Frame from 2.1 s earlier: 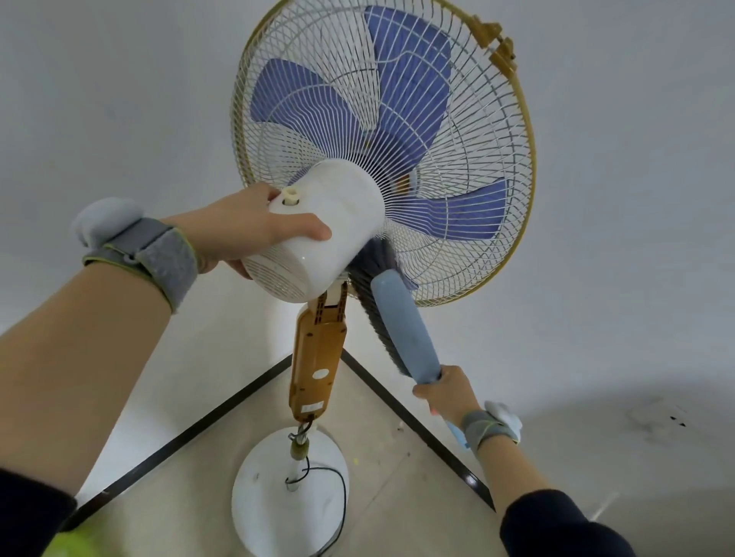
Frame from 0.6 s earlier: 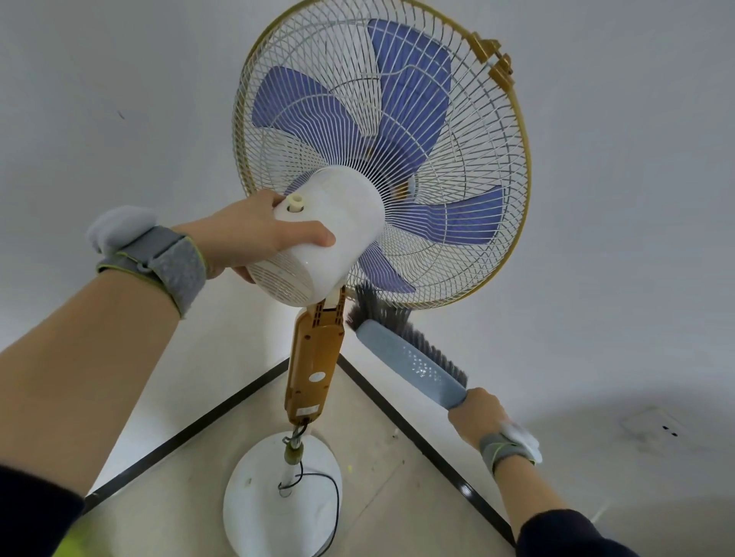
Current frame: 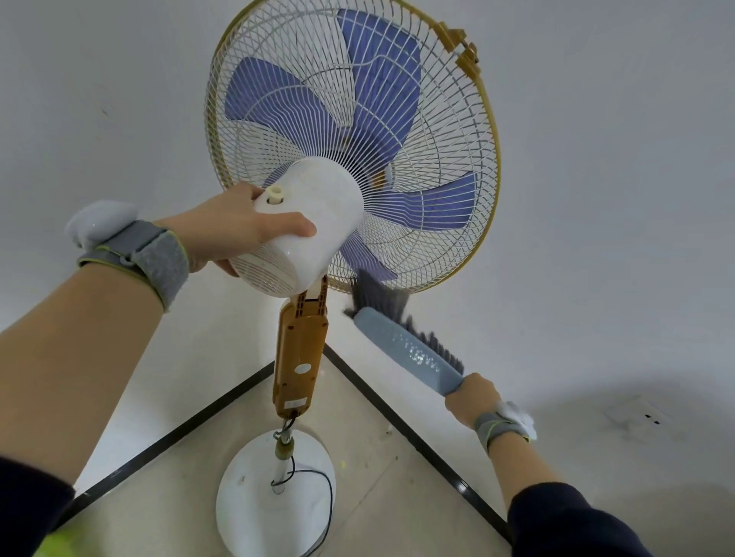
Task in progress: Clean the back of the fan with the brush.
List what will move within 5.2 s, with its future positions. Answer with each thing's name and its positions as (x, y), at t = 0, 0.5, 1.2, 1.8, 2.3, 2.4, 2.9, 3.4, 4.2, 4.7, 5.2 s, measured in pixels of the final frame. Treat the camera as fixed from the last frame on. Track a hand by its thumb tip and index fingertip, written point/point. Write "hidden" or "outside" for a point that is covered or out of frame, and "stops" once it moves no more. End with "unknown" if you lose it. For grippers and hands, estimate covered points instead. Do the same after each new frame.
blue hand brush with grey bristles: (411, 347) (437, 190) (233, 29) (287, 41) (248, 21) (269, 73) (289, 213) (272, 160) (203, 145) (225, 251) (225, 295)
pedestal fan with blue blades: (322, 225) (322, 225) (288, 222) (288, 202) (297, 213) (307, 225) (305, 227) (301, 226) (296, 229) (297, 237) (297, 237)
left hand: (318, 228)/(281, 205) (314, 222)/(282, 200) (259, 234)/(278, 204) (218, 100)/(218, 81) (190, 101)/(192, 97) (192, 109)/(192, 102) (185, 114)/(187, 109) (162, 79)/(180, 105) (166, 87)/(164, 102) (156, 92)/(165, 115) (154, 98)/(161, 118)
right hand: (456, 397)/(457, 400) (440, 310)/(453, 314) (271, 138)/(294, 138) (283, 145)/(316, 138) (209, 93)/(218, 161) (210, 129)/(223, 181) (235, 246)/(241, 267) (212, 213)/(239, 222) (160, 206)/(209, 222) (196, 306)/(238, 312) (209, 341)/(245, 357)

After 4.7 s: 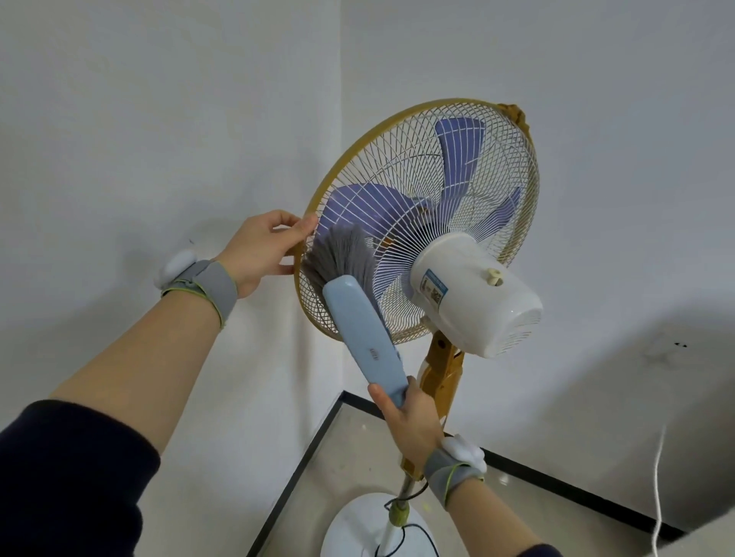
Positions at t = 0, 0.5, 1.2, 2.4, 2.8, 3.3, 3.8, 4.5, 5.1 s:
blue hand brush with grey bristles: (364, 327) (360, 369) (391, 373) (362, 360) (353, 428) (380, 403) (396, 352) (373, 385) (414, 341)
right hand: (371, 383)/(389, 378) (372, 415)/(398, 417) (397, 421)/(422, 423) (373, 413)/(370, 414) (390, 479)/(399, 478) (366, 402)/(355, 406) (383, 353)/(381, 355) (346, 378)/(343, 389) (395, 342)/(385, 343)

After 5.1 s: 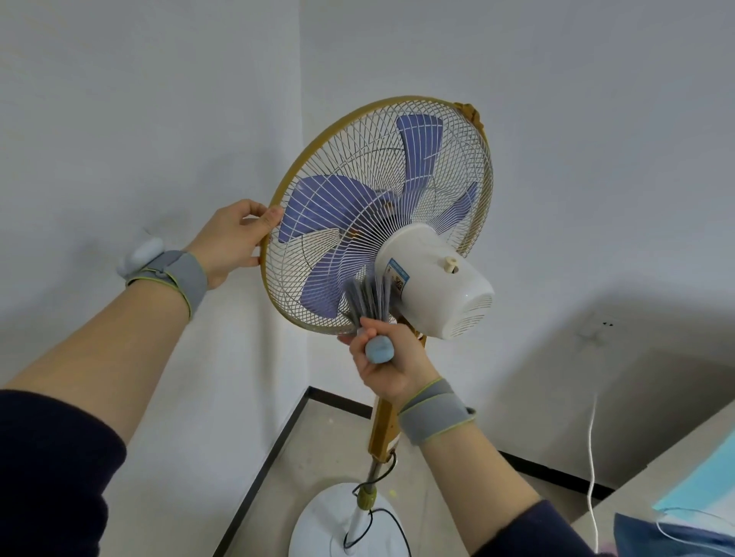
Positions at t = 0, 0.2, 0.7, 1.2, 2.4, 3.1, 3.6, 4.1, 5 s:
blue hand brush with grey bristles: (374, 322) (360, 320) (356, 362) (338, 385) (375, 407) (449, 365) (441, 327) (392, 357) (379, 377)
pedestal fan with blue blades: (413, 278) (413, 278) (413, 278) (413, 278) (405, 273) (401, 277) (342, 274) (372, 307) (414, 318)
left hand: (282, 202)/(278, 214) (284, 200)/(280, 211) (280, 201)/(275, 215) (284, 199)/(278, 210) (294, 203)/(269, 195) (381, 271)/(366, 248) (379, 398)/(344, 377) (382, 427)/(360, 411) (402, 450)/(387, 416)
right hand: (357, 323)/(347, 325) (338, 318)/(336, 321) (340, 364)/(330, 368) (314, 382)/(295, 403) (409, 432)/(413, 441) (506, 407)/(529, 411) (419, 381)/(418, 392) (395, 394)/(404, 391) (389, 406)/(419, 408)

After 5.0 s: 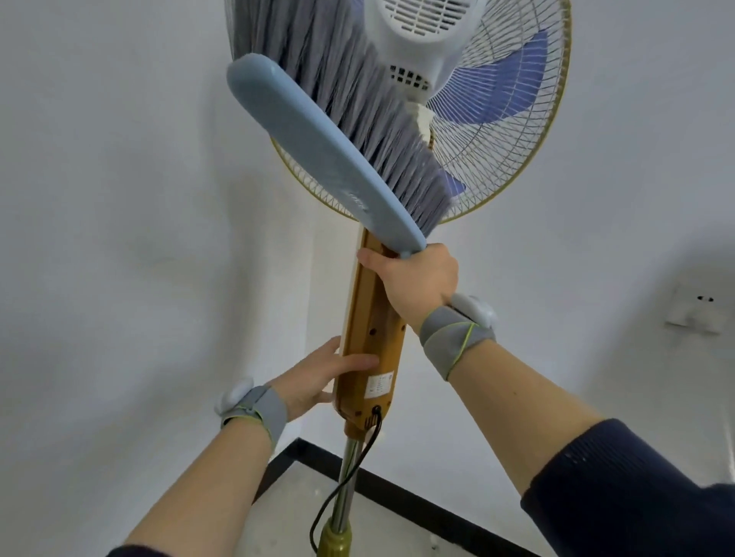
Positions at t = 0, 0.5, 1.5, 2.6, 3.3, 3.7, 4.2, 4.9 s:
blue hand brush with grey bristles: (345, 155) (416, 182) (461, 145) (466, 201) (508, 211) (475, 202) (488, 277) outside
pedestal fan with blue blades: (402, 115) (380, 190) (361, 125) (387, 133) (413, 142) (388, 166) (440, 189) (436, 214)
left hand: (384, 354)/(370, 337) (393, 360)/(375, 344) (384, 368)/(337, 351) (377, 385)/(320, 361) (355, 274)/(345, 191) (284, 157)/(302, 159) (365, 144)/(326, 165) (382, 49)/(311, 114)
right hand: (363, 242)/(409, 254) (364, 256)/(398, 255) (360, 251)/(390, 250) (392, 250)/(405, 281) (425, 282)/(437, 300) (413, 299)/(423, 308) (463, 328)/(460, 324) unknown

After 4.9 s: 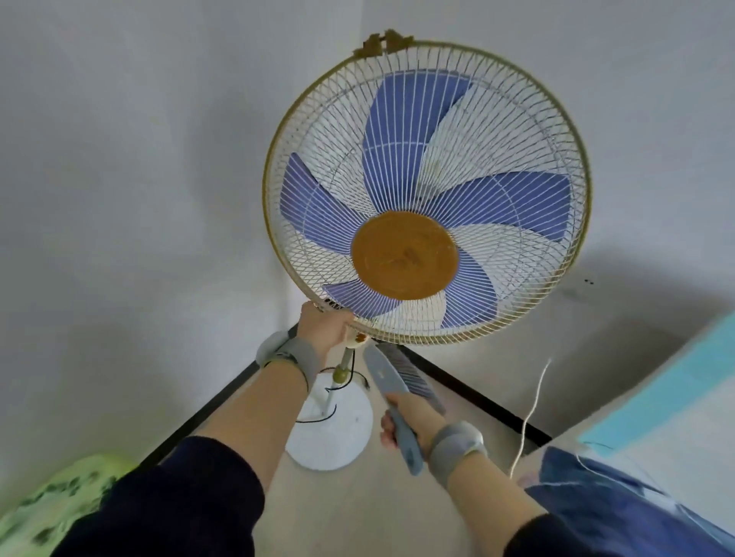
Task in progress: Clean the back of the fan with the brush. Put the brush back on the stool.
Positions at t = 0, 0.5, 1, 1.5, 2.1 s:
blue hand brush with grey bristles: (399, 388) (287, 442) (62, 523) (56, 542) (67, 544)
pedestal fan with blue blades: (396, 270) (357, 272) stops
left hand: (351, 318)/(336, 308) (223, 429)/(213, 411) outside outside outside
right hand: (383, 403)/(383, 411) (278, 491)/(279, 496) outside outside/(100, 555) (93, 555)/(103, 545)

